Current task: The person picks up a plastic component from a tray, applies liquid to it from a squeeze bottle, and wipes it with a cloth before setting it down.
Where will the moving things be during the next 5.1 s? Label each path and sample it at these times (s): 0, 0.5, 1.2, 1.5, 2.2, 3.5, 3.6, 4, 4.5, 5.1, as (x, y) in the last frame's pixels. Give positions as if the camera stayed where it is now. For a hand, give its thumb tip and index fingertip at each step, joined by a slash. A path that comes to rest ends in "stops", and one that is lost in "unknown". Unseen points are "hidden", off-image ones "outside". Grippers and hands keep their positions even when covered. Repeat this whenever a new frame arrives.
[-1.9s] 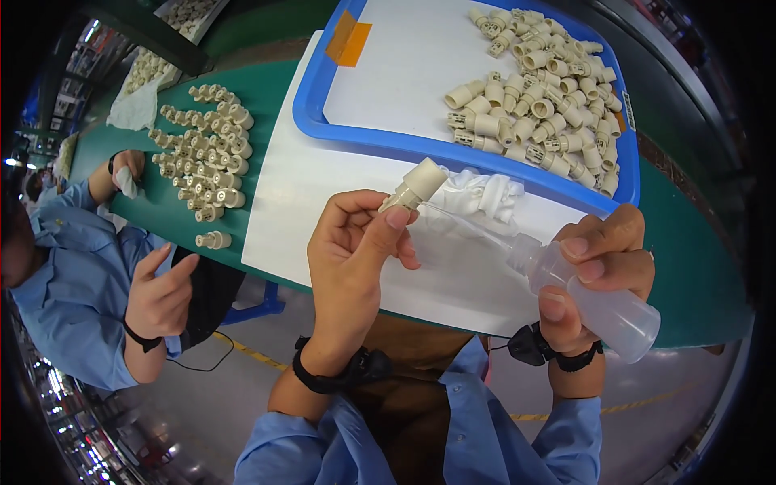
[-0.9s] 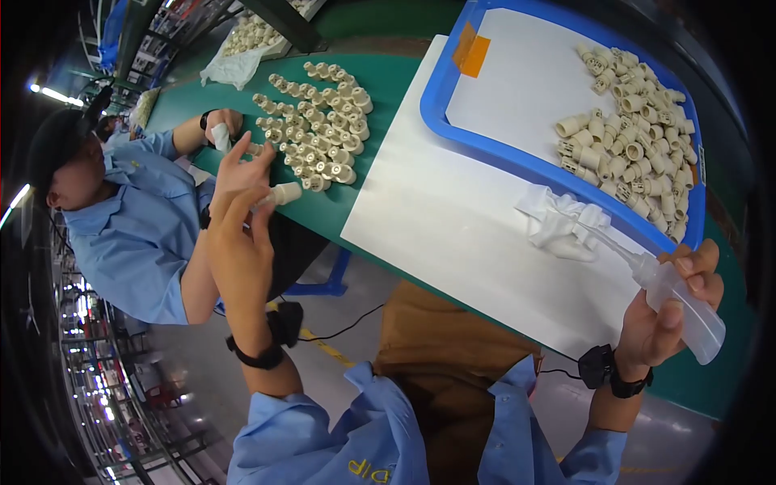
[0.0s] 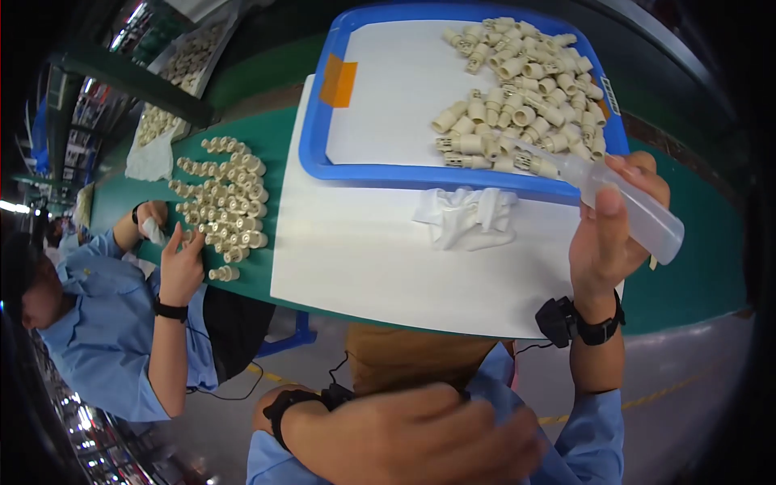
translucent squeeze bottle: (622, 207) (639, 188) (606, 247) (569, 284) (562, 285) (563, 285) (575, 284) (603, 255) (601, 242) (639, 197)
cream plastic component: (461, 144) (461, 144) (395, 198) (403, 221) (417, 222) (398, 214) (387, 217) (217, 282) (221, 271) (225, 270)
left hand: (460, 424)/(478, 407) (434, 155)/(438, 134) (383, 225)/(376, 210) (390, 249)/(385, 243) (403, 246)/(401, 242) (368, 234)/(391, 230) (359, 239)/(383, 234) (218, 300)/(213, 288) (219, 274)/(214, 260) (444, 109)/(436, 97)
right hand: (604, 197)/(625, 161) (613, 164)/(638, 149) (575, 252)/(604, 207) (519, 301)/(561, 261) (499, 288)/(540, 261) (509, 289)/(552, 261) (520, 287)/(564, 256) (572, 268)/(590, 221) (572, 251)/(589, 203) (623, 176)/(638, 152)

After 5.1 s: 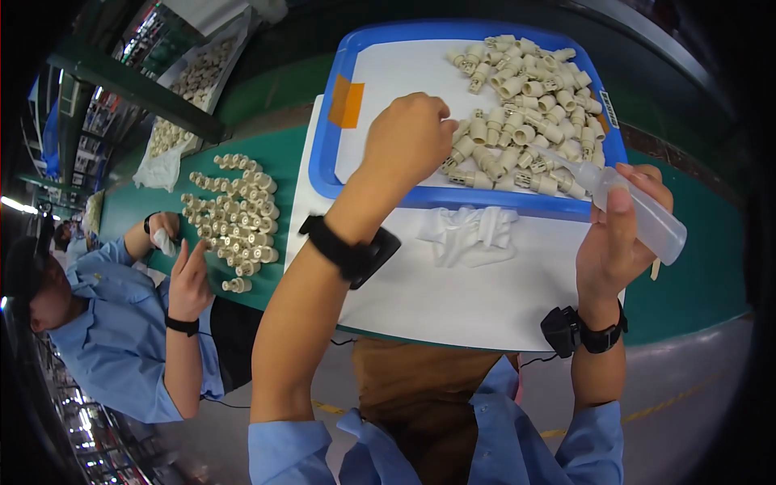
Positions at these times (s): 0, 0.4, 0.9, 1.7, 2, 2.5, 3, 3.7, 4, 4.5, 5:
translucent squeeze bottle: (633, 212) (638, 208) (608, 250) (569, 290) (567, 290) (570, 291) (573, 294) (612, 253) (598, 240) (641, 223) (644, 205)
cream plastic component: (458, 131) (437, 163) (402, 217) (427, 237) (426, 237) (418, 230) (421, 229) (270, 290) (247, 287) (252, 280) hidden
left hand: (448, 130)/(441, 119) (444, 135)/(439, 122) (396, 236)/(386, 221) (421, 262)/(413, 259) (421, 259)/(412, 256) (419, 258)/(397, 244) (396, 245)/(412, 243) (263, 307)/(254, 295) (237, 294)/(235, 282) (273, 270)/(261, 250) (450, 162)/(436, 152)
right hand: (617, 193)/(632, 168) (622, 189)/(636, 168) (578, 247)/(606, 209) (515, 304)/(554, 272) (511, 302)/(551, 274) (513, 303)/(552, 272) (514, 306)/(554, 275) (600, 261)/(610, 221) (581, 250)/(594, 203) (634, 216)/(643, 182) (627, 185)/(640, 165)

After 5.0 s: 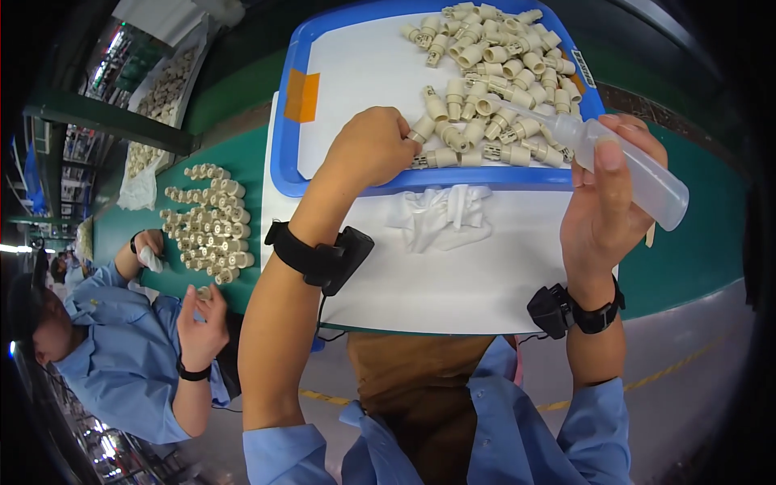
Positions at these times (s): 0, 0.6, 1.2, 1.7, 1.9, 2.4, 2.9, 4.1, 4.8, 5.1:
translucent squeeze bottle: (628, 171) (605, 209) (554, 263) (551, 261) (551, 261) (554, 264) (555, 268) (596, 197) (623, 158) (630, 159)
cream plastic component: (421, 131) (373, 179) (392, 207) (387, 206) (386, 207) (385, 205) (381, 204) (213, 297) (213, 297) hidden
cream plastic component: (434, 104) (434, 104) (434, 104) (434, 104) (434, 104) (434, 104) (434, 104) (434, 104) (434, 104) (417, 123)
left hand: (413, 144)/(398, 136) (373, 206)/(360, 192) (389, 236)/(381, 228) (386, 233)/(371, 225) (387, 232)/(368, 224) (372, 226)/(368, 218) (346, 218)/(379, 223) (212, 293)/(201, 279) (430, 99)/(433, 84) (418, 127)/(420, 117)
right hand: (606, 149)/(620, 124) (577, 205)/(598, 157) (493, 279)/(536, 237) (488, 274)/(530, 234) (489, 273)/(530, 234) (492, 275)/(530, 239) (492, 275)/(535, 242) (575, 192)/(583, 149) (609, 136)/(611, 113) (621, 131)/(614, 111)

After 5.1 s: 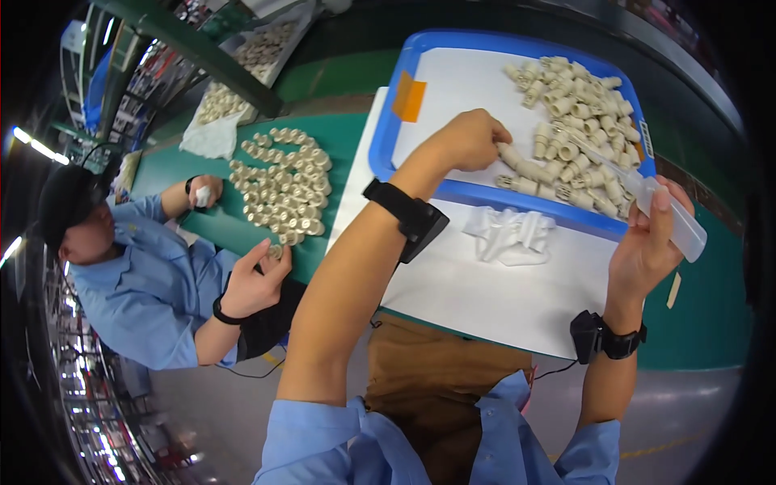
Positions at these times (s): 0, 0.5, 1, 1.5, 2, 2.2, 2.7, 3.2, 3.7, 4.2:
translucent squeeze bottle: (668, 216) (658, 214) (634, 223) (644, 221) (636, 207) (605, 203) (574, 297) (561, 293) stops
cream plastic component: (504, 149) (467, 177) (443, 237) (468, 258) (473, 252) (456, 239) (436, 230) (448, 238) (443, 234) (442, 229)
left hand: (502, 153)/(504, 144) (458, 194)/(451, 187) (433, 255)/(422, 243) (447, 272)/(434, 253) (449, 270)/(438, 254) (440, 262)/(429, 248) (427, 249)/(420, 243) (432, 257)/(431, 254) (433, 256)/(417, 245) (416, 246)/(423, 240)
right hand: (665, 192)/(663, 176) (653, 192)/(650, 175) (634, 223)/(635, 189) (660, 238)/(648, 201) (645, 215)/(632, 184) (619, 211)/(608, 176) (535, 319)/(573, 277) (514, 308)/(550, 277) (515, 307)/(552, 279) (521, 304)/(552, 282)

